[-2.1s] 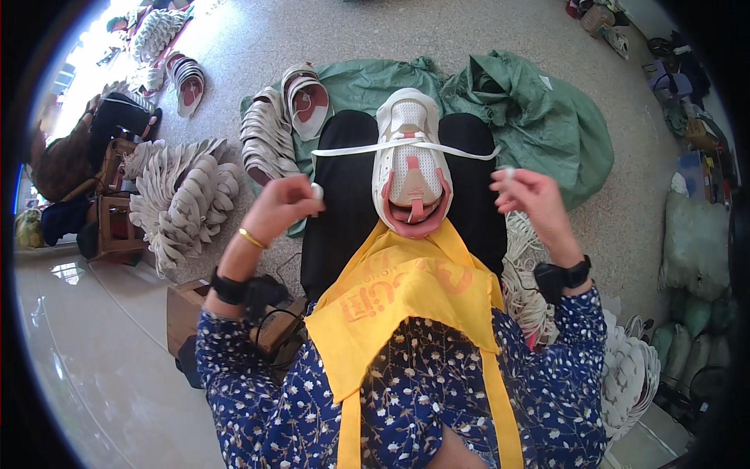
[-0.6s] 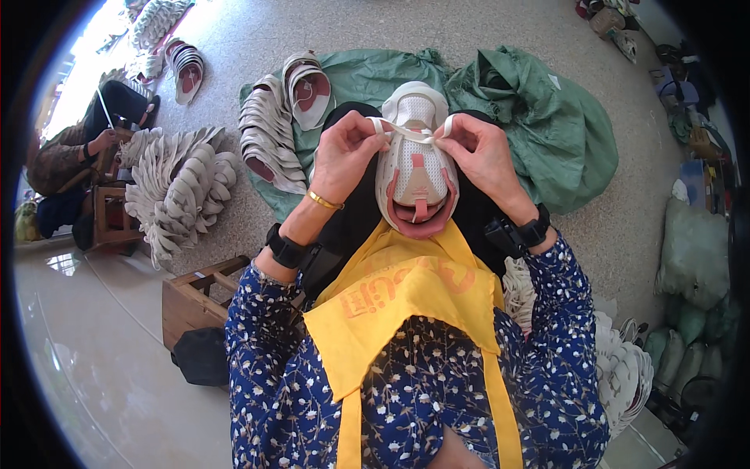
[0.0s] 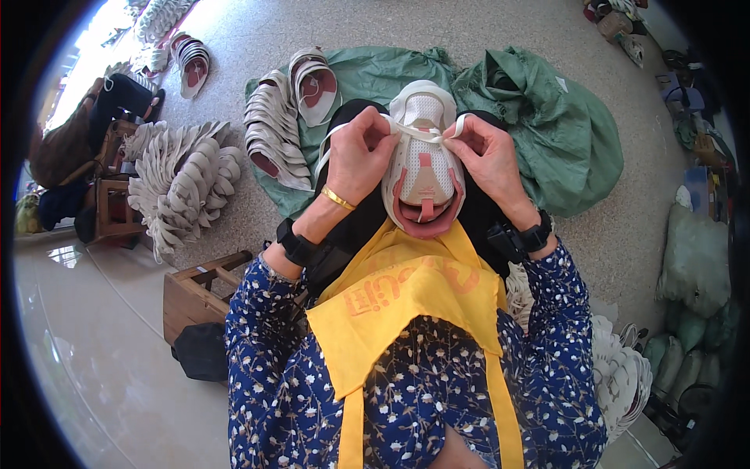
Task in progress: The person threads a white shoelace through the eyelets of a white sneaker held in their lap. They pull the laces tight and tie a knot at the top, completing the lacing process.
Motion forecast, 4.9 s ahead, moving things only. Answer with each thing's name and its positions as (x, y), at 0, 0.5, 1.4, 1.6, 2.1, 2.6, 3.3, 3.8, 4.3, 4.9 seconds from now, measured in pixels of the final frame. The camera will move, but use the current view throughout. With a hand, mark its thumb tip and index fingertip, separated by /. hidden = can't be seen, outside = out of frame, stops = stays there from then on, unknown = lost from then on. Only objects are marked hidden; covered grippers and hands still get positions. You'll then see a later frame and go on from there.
white and pink sneaker: (423, 161) (423, 157) (422, 156) (421, 156) (422, 156) (411, 157) (412, 157) (411, 155) (410, 162) (450, 169)
white shoelace: (423, 135) (424, 135) (427, 134) (426, 131) (427, 132) (413, 133) (415, 133) (409, 128) (412, 130) (439, 135)
left hand: (392, 137)/(384, 136) (393, 140)/(379, 141) (422, 155)/(401, 135) (416, 156)/(401, 132) (412, 157)/(404, 140) (405, 157)/(401, 140) (404, 147)/(401, 136) (401, 141)/(400, 127) (397, 143)/(394, 133) (402, 142)/(391, 142)
right hand: (447, 142)/(448, 139) (456, 145)/(473, 142) (462, 150)/(455, 136) (457, 152)/(452, 142) (451, 146)/(451, 143) (415, 153)/(418, 150) (412, 145)/(416, 140) (412, 136)/(416, 135) (423, 148)/(430, 148) (507, 38)/(486, 64)

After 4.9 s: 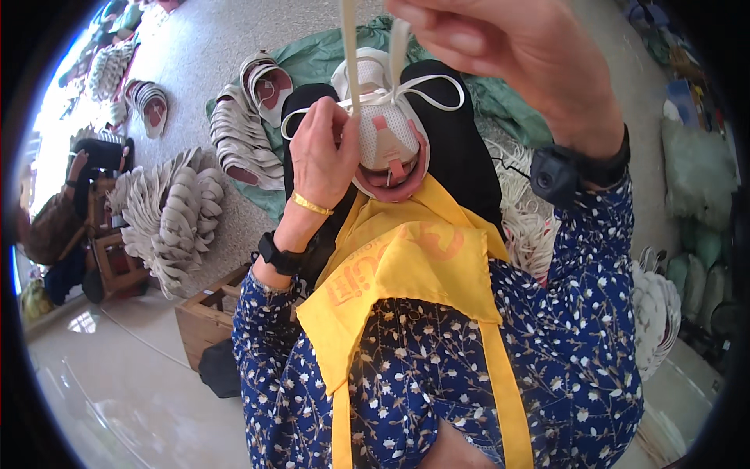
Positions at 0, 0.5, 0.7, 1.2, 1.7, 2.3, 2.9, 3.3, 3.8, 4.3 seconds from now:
white and pink sneaker: (382, 127) (449, 123) (420, 129) (390, 128) (377, 127) stops
white shoelace: (375, 97) (388, 95) (392, 87) (399, 91) (380, 106) (370, 109) (373, 111) (381, 110) (389, 107) (381, 107)
left hand: (352, 115)/(341, 118) (335, 100)/(333, 102) (375, 103)/(379, 93) (383, 122)/(386, 122) (298, 118)/(307, 136) (295, 129)/(285, 142) (344, 131)/(333, 136) (363, 127)/(354, 114) (364, 126)/(351, 124) (363, 125)/(351, 125)
right hand: outside/(370, 7) outside/(399, 31) outside/(390, 37) (462, 26)/(445, 49) (523, 80)/(529, 101) (454, 98)/(447, 100) (416, 110)/(425, 121) (506, 116)/(512, 128) (506, 116)/(514, 126) (404, 86)/(398, 78)

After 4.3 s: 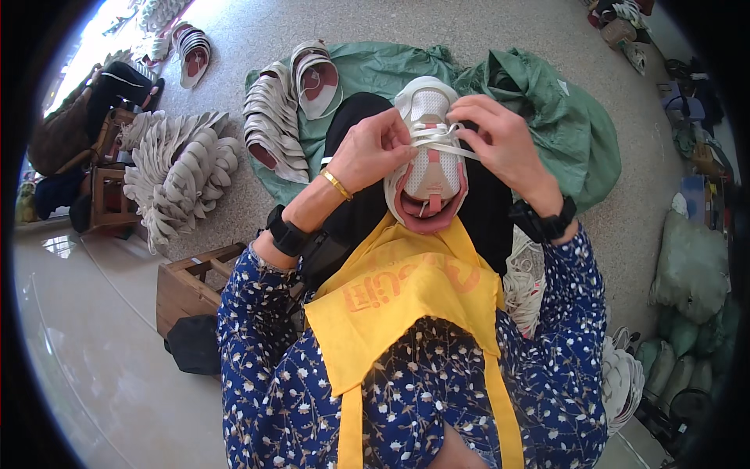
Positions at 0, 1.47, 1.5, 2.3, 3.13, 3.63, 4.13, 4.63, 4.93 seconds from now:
white shoelace: (435, 140) (426, 142) (426, 141) (421, 139) (417, 131) (425, 138) stops
left hand: (412, 150)/(400, 147) (380, 165)/(372, 166) (385, 163)/(377, 164) (407, 153)/(399, 146) unknown
right hand: (463, 128)/(459, 119) (457, 160)/(462, 152) (455, 159)/(460, 151) (432, 151)/(435, 141) (433, 139)/(438, 137) (482, 165)/(483, 163) (577, 185)/(576, 181) (596, 205)/(593, 202) (596, 202)/(593, 203)

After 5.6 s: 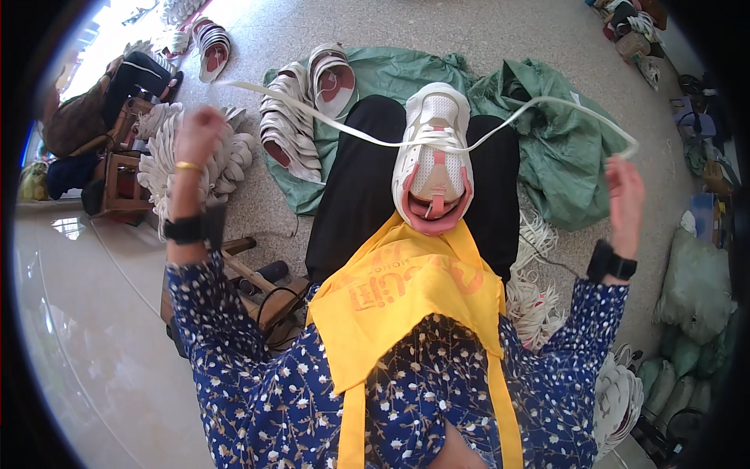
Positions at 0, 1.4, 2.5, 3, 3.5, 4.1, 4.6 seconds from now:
left hand: (218, 119)/(216, 122) (417, 146)/(414, 145) (409, 145)/(395, 143) (414, 146)/(406, 139) (423, 155)/(410, 144) (414, 164)/(412, 151) (412, 158)/(413, 146)
right hand: (617, 160)/(611, 155) (481, 148)/(481, 148) (468, 150)/(479, 150) (474, 162)/(474, 146) (474, 166)/(473, 154) (458, 176)/(459, 167) (429, 153)/(430, 149)

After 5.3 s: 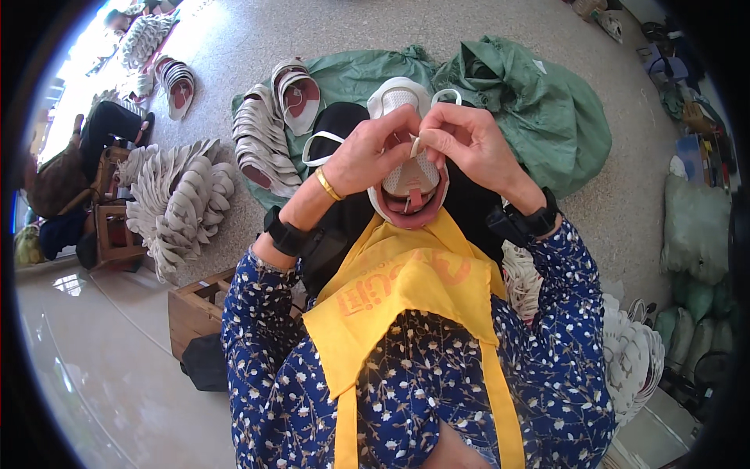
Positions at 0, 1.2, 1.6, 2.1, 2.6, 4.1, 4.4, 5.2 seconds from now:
white shoelace: (414, 143) (405, 144) (409, 143) (408, 141) (407, 143) (397, 144) (395, 144) (397, 135)
left hand: (412, 148)/(413, 138) (306, 161)/(302, 160) (392, 157)/(370, 151) (396, 161)/(375, 158) (389, 162)/(370, 162) (355, 163)/(342, 159) (353, 157)/(343, 148) (350, 79)/(350, 72)
right hand: (424, 134)/(425, 143) (547, 157)/(539, 159) (466, 155)/(467, 164) (440, 137)/(438, 127) (427, 152)/(435, 141) (422, 149)/(425, 139) (420, 152)/(423, 144) (432, 172)/(436, 169)

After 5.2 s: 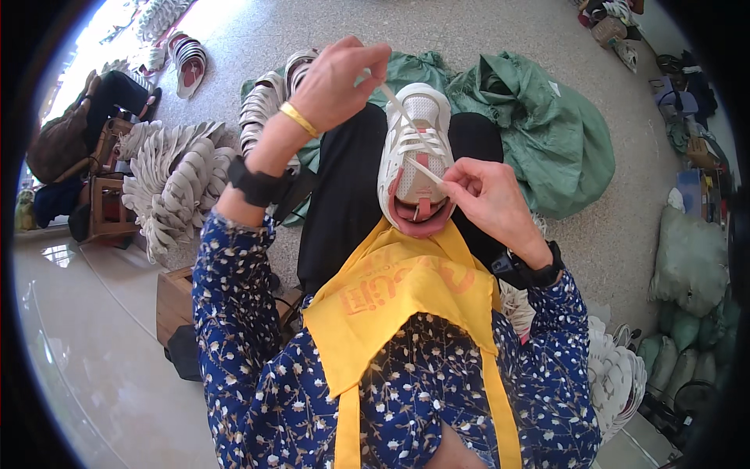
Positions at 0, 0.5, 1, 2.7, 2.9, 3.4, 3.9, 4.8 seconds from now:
white shoelace: (416, 143) (435, 158) (416, 160) (408, 141) stops
left hand: (376, 80)/(378, 73) (426, 156)/(419, 152) (349, 128)/(333, 134) (403, 168)/(396, 166) (403, 162)/(395, 163) (403, 163)/(397, 164) (404, 160)/(398, 159) (409, 154)/(407, 155)
right hand: (446, 183)/(449, 181) (485, 183)/(480, 182) (503, 207)/(498, 204) (427, 214)/(432, 205) (431, 210)/(437, 202) (432, 203)/(436, 199) (435, 203)/(435, 197) (439, 200)/(439, 195)

